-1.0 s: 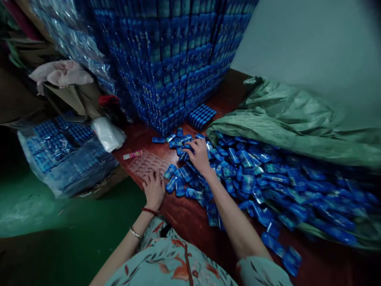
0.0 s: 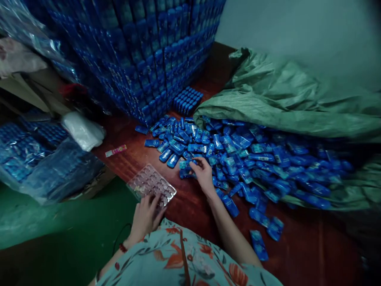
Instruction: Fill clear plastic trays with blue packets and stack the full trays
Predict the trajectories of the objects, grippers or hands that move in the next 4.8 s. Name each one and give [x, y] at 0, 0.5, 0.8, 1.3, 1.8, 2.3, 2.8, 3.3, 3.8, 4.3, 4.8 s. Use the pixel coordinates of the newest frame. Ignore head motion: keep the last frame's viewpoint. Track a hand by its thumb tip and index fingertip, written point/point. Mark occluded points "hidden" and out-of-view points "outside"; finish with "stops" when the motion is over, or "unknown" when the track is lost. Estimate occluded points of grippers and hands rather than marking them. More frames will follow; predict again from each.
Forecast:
clear plastic tray: [152, 187] [179, 195] [188, 200] [191, 202] stops
blue packet: [190, 164] [208, 183] [208, 188] [200, 186] [204, 191] [202, 196] [212, 195] [209, 193] [203, 191] stops
blue packet: hidden [190, 171] [190, 171] [190, 171] [182, 170] [185, 171] [189, 172] [187, 184] [192, 184] [195, 190] [194, 188]
left hand: [164, 206]/[162, 190] [174, 204]/[179, 188] [183, 209]/[183, 191] [185, 177]/[181, 167] [179, 172]/[181, 166] [208, 181]/[211, 176] [186, 174]/[187, 168] [179, 189]/[185, 178] [175, 187]/[188, 183] [184, 190]/[186, 190] [186, 188]/[193, 183]
right hand: [191, 162]/[193, 159] [213, 185]/[209, 179] [207, 191]/[207, 187] [201, 190]/[200, 183] [202, 198]/[201, 190] [200, 201]/[198, 192] [210, 202]/[211, 194] [208, 201]/[209, 192] [205, 203]/[203, 191] [202, 198]/[195, 191] [201, 195]/[194, 184]

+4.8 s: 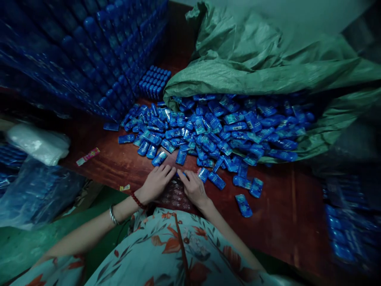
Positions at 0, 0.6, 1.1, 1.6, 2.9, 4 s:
blue packet: hidden [183, 161] [190, 185] [182, 182] [176, 177] [176, 177]
blue packet: [160, 158] [156, 156] [160, 182] [168, 180] [164, 176] [164, 176]
blue packet: hidden hidden hidden hidden [230, 233] [224, 211]
blue packet: hidden hidden hidden hidden [159, 157] [135, 175]
left hand: [169, 176]/[175, 169] [160, 158]/[159, 152] [157, 188]/[162, 176] [165, 186]/[173, 182] [154, 162]/[153, 151] [133, 178]/[134, 172]
right hand: [184, 179]/[176, 170] [188, 158]/[181, 156] [194, 191]/[190, 180] [185, 188]/[178, 182] [228, 237]/[224, 226] [222, 210]/[224, 205]

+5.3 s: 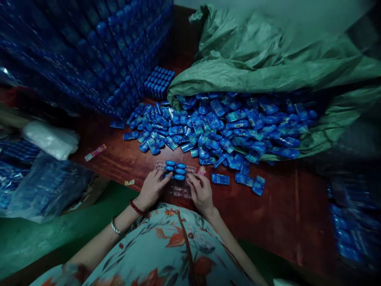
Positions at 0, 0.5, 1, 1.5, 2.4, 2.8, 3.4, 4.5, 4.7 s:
clear plastic tray: [176, 180] [176, 180] [176, 180] [176, 180] [176, 180] [176, 180] [176, 180] [169, 172] [169, 172]
blue packet: [181, 166] [181, 166] [181, 166] [181, 166] [181, 166] [181, 166] [181, 166] [173, 158] [174, 158]
blue packet: [170, 164] [170, 164] [170, 164] [170, 164] [170, 164] [170, 164] [170, 164] [162, 159] [163, 159]
blue packet: [180, 172] [180, 172] [180, 172] [180, 172] [180, 172] [180, 172] [180, 172] [174, 163] [174, 163]
blue packet: [169, 168] [169, 168] [169, 168] [169, 168] [169, 168] [169, 168] [169, 168] [163, 163] [163, 164]
blue packet: [179, 177] [179, 177] [179, 177] [179, 177] [179, 177] [179, 177] [179, 177] [174, 168] [175, 169]
blue packet: [220, 180] [205, 188] [201, 189] [180, 184] [174, 178] [174, 178] [174, 178] [174, 175] [175, 174]
blue packet: [154, 147] [149, 147] [144, 163] [160, 185] [164, 175] stops
blue packet: hidden hidden hidden hidden [196, 154] [200, 173] [183, 188] [175, 180] [175, 180]
blue packet: hidden hidden hidden hidden [146, 145] [143, 168] [161, 184] [164, 182] [164, 181]
left hand: [166, 182]/[174, 175] [159, 151]/[151, 137] [147, 169]/[150, 157] [155, 190]/[161, 179] [148, 148]/[142, 143] [140, 171]/[140, 165] [156, 189]/[165, 183] [150, 171]/[156, 166] [156, 151]/[158, 147]
right hand: [193, 183]/[189, 173] [209, 188]/[206, 179] [203, 191]/[202, 184] [189, 190]/[179, 182] [197, 162]/[190, 154] [202, 176]/[198, 168] [185, 192]/[181, 186] [187, 179]/[187, 170] [204, 170]/[212, 169]

